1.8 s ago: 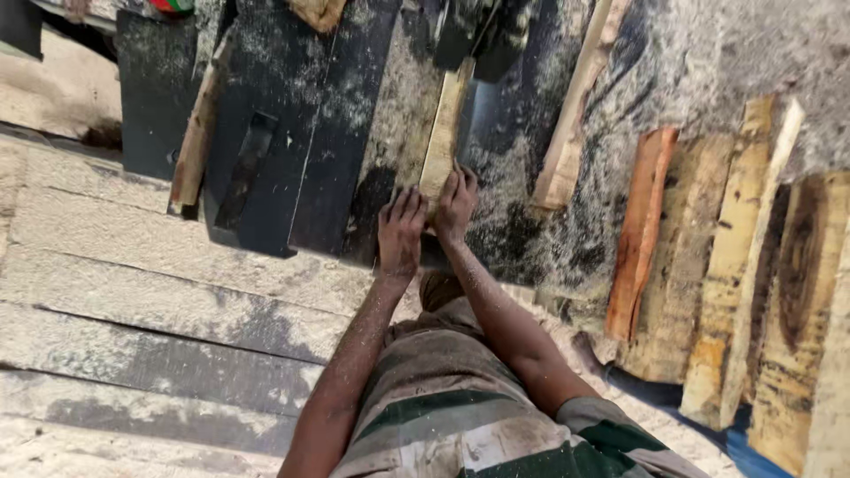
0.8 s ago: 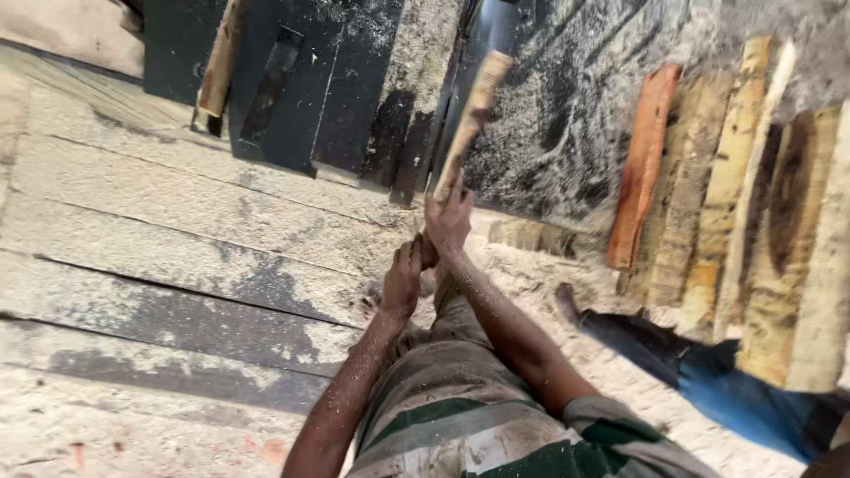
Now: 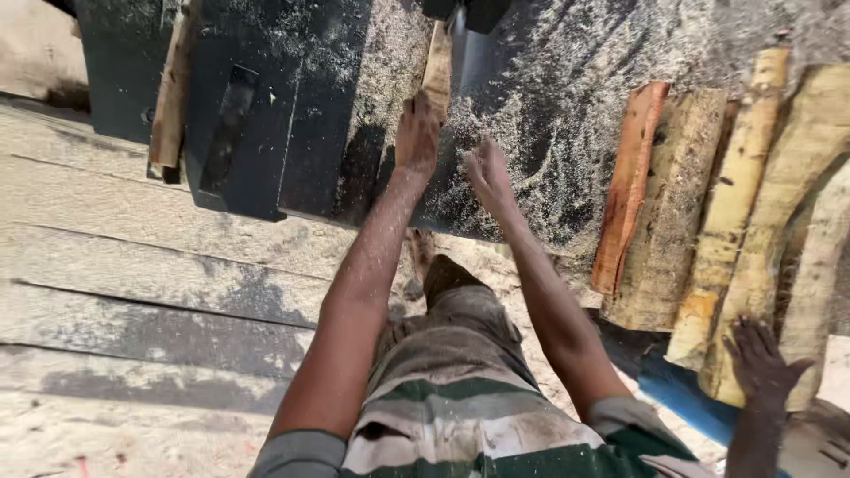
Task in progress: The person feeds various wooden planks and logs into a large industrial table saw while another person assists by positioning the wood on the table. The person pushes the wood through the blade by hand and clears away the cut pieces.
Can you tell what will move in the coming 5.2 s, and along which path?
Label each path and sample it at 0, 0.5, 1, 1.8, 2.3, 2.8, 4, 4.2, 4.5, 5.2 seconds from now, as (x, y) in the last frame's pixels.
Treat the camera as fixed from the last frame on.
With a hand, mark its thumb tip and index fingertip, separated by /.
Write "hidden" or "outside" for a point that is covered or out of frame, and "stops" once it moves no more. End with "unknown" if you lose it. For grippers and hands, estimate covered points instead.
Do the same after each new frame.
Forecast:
pale pinkish narrow plank: (436, 73) (448, 59) (441, 61) hidden hidden hidden hidden hidden hidden hidden
thin red-orange plank: (630, 186) (629, 178) (450, 216) (421, 125) (426, 99) (431, 69) hidden hidden hidden hidden
thick pink wood slab: hidden hidden hidden hidden hidden (697, 222) (697, 212) (677, 198) (582, 197) (448, 217)
left hand: (425, 110)/(428, 88) (426, 114)/(430, 79) (426, 300)/(417, 304) (412, 214)/(408, 233) (387, 315)/(366, 309) (338, 365)/(327, 376) (383, 298)/(361, 305) (446, 260)/(431, 245) (496, 277)/(482, 265) (409, 299)/(409, 294)
right hand: (463, 144)/(479, 118) (593, 215)/(646, 202) (423, 256)/(445, 250) (397, 133)/(442, 114) (392, 91)/(456, 78) (406, 93)/(446, 88) (636, 243)/(701, 237) (586, 236)/(642, 219) (524, 238)/(589, 219) (403, 255)/(453, 241)

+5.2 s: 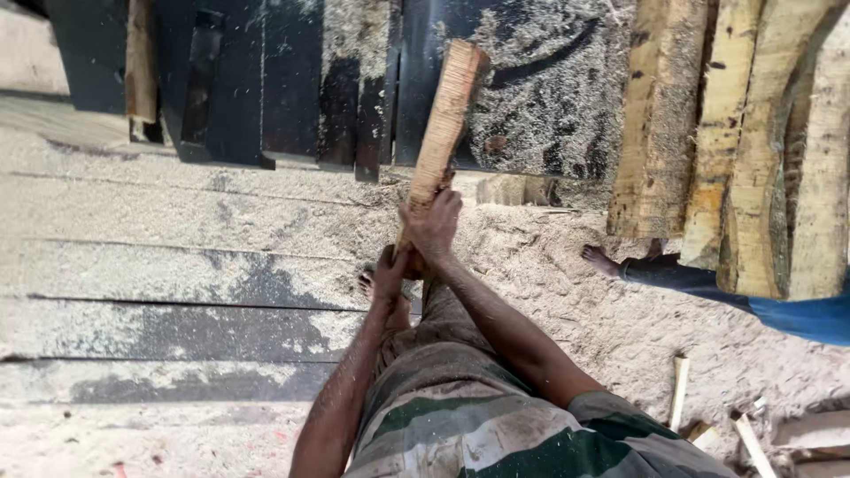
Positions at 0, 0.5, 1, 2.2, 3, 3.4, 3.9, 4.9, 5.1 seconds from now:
thick pink wood slab: (437, 149) (404, 54) (403, 44) outside outside (528, 39) (423, 124) outside outside
left hand: (410, 242)/(411, 244) (396, 158)/(380, 186) (395, 143)/(413, 172) (424, 235)/(400, 214) (367, 244)/(355, 245) (391, 285)/(381, 278) (403, 266)/(389, 226) (396, 26)/outside (406, 60)/(397, 19)
right hand: (397, 196)/(447, 178) (361, 92)/(425, 60) (405, 81)/(421, 55) (570, 204)/(612, 184) (518, 155)/(531, 132) (509, 63)/(561, 36) (388, 143)/(439, 123) (535, 161)/(547, 140) (627, 187)/(673, 171)

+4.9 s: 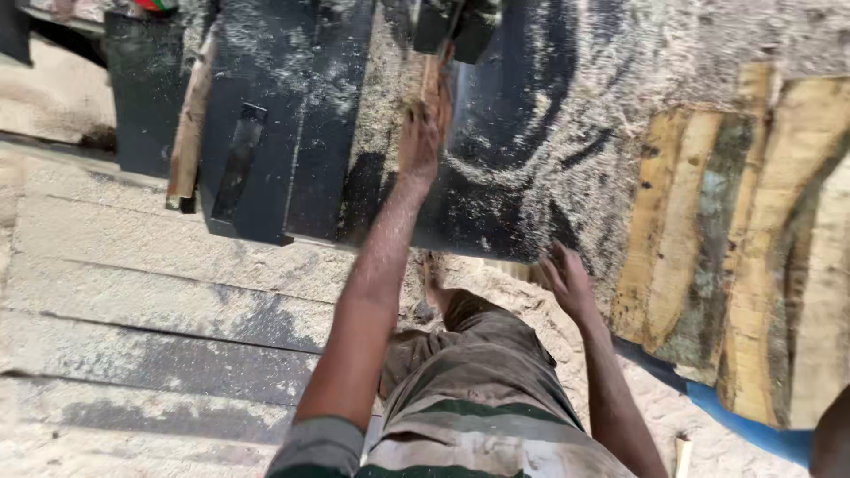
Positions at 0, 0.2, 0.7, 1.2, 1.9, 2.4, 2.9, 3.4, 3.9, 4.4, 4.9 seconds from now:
pale slab with grey bark edge: (697, 236) (697, 236) (675, 244) (454, 260) (421, 162) (424, 158) (437, 79) (464, 104) (489, 126) (512, 147) (417, 195)
left hand: (423, 122)/(427, 86) (429, 155)/(424, 122) (415, 337)/(410, 321) (437, 329)/(426, 312) (416, 221)/(400, 237) (413, 231)/(423, 249) (443, 107)/(440, 129) (396, 290)/(395, 290) (369, 331)/(354, 329) (411, 336)/(398, 314) (396, 311)/(398, 286)
right hand: (543, 255)/(557, 233) (632, 287)/(677, 280) (621, 293)/(650, 291) (450, 295)/(473, 272) (428, 171)/(455, 154) (437, 201)/(452, 181) (452, 57)/(471, 35) (487, 200)/(498, 168) (505, 177)/(507, 164) (486, 160)/(548, 138) (384, 202)/(446, 181)

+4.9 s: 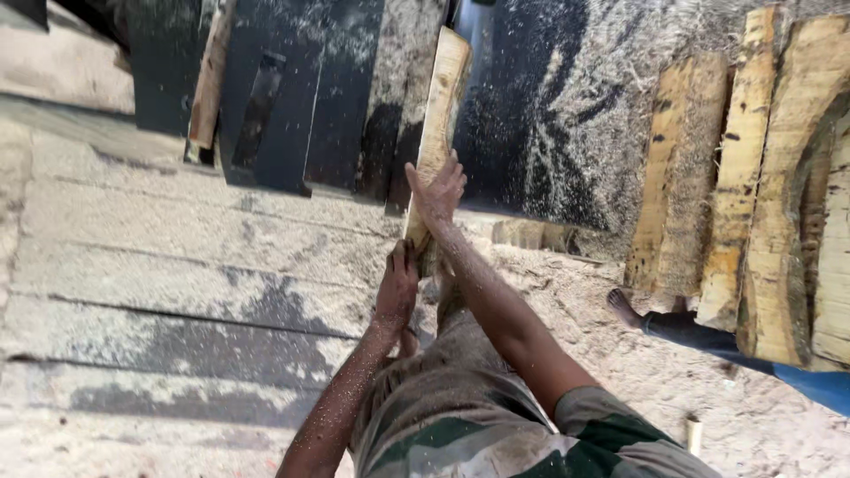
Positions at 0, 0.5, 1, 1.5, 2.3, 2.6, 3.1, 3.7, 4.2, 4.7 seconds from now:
pale slab with grey bark edge: (436, 143) (446, 73) (452, 48) (454, 21) outside (535, 104) (433, 123) (443, 63) (448, 36) (452, 22)
orange plank with dark marks: hidden hidden hidden (627, 148) (627, 148) (627, 148) (627, 148) (627, 148) (621, 149) (470, 161)
left hand: (412, 272)/(414, 246) (426, 179)/(424, 157) (430, 126)/(431, 98) (405, 264)/(401, 250) (368, 294)/(356, 282) (391, 307)/(386, 292) (411, 261)/(412, 246) (426, 149)/(430, 136) (434, 123)/(434, 92) (437, 282)/(437, 259)
right hand: (402, 153)/(463, 133) (415, 61)/(474, 40) (468, 67)/(470, 50) outside (525, 105)/(528, 97) (510, 115)/(564, 95) (400, 142)/(447, 127) (432, 51)/(460, 28) (605, 190)/(633, 163) (433, 189)/(477, 171)

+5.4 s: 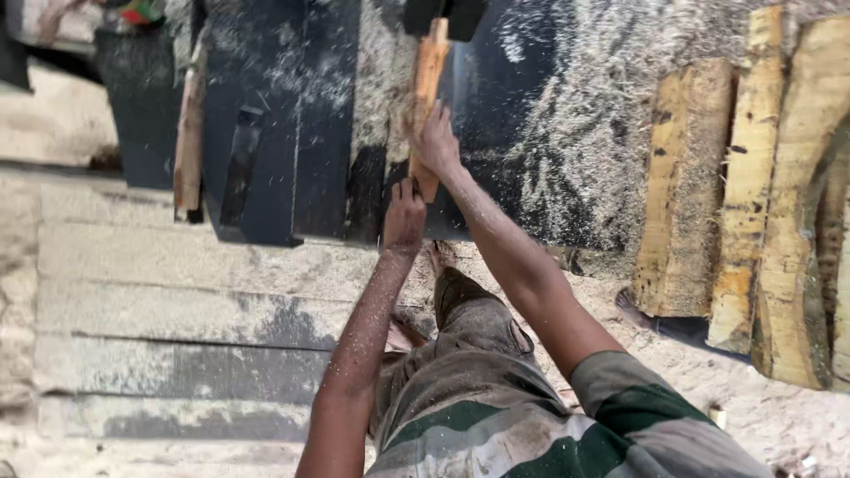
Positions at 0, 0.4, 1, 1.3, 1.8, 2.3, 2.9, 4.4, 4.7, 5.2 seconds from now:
orange plank with dark marks: (426, 106) (430, 88) (436, 70) (436, 70) hidden hidden hidden hidden hidden hidden
long curved yellow plank: (746, 179) (746, 179) (746, 179) (720, 203) (671, 160) (599, 202) (425, 246) (433, 127) (442, 84) (443, 50)
left hand: (415, 200)/(414, 191) (426, 132)/(420, 106) (444, 191)/(434, 166) (428, 319)/(428, 311) (600, 236)/(583, 237) (545, 316)/(517, 304) (409, 349)/(406, 343) (436, 239)/(428, 216) (434, 192)/(432, 158) (434, 247)/(424, 227)
right hand: (399, 115)/(406, 74) (460, 210)/(468, 175) (675, 312)/(726, 319) (731, 325)/(722, 315) (581, 271)/(615, 275) (588, 297)/(584, 284) (433, 287)/(448, 260) (445, 173)/(457, 148) (448, 101)/(460, 79) outside

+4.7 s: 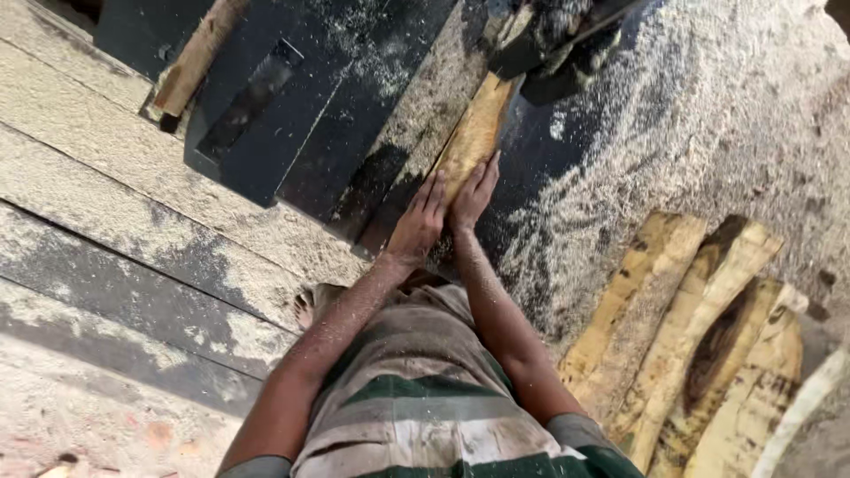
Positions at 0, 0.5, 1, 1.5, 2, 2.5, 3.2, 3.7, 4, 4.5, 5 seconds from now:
long curved yellow plank: (481, 122) (494, 89) (502, 146) (511, 205) (396, 239) (455, 151) (445, 163) (458, 142) (470, 124) (498, 81) hidden
left hand: (426, 216)/(440, 185) (401, 266)/(401, 244) (327, 329)/(319, 314) (357, 324)/(351, 301) (346, 336)/(336, 343) (429, 280)/(406, 209) (401, 271)/(392, 237) (412, 228)/(417, 197) (433, 173)/(449, 140) (345, 258)/(371, 228) (274, 379)/(259, 376)
right hand: (488, 149)/(505, 133) (562, 28)/(557, 28) (532, 250)/(581, 269) (477, 221)/(533, 210) (348, 283)/(397, 257) (403, 184)/(466, 162) (434, 222)/(455, 200) (459, 176)/(482, 158) (500, 145)/(499, 130) (480, 254)/(507, 229) (555, 326)/(568, 310)

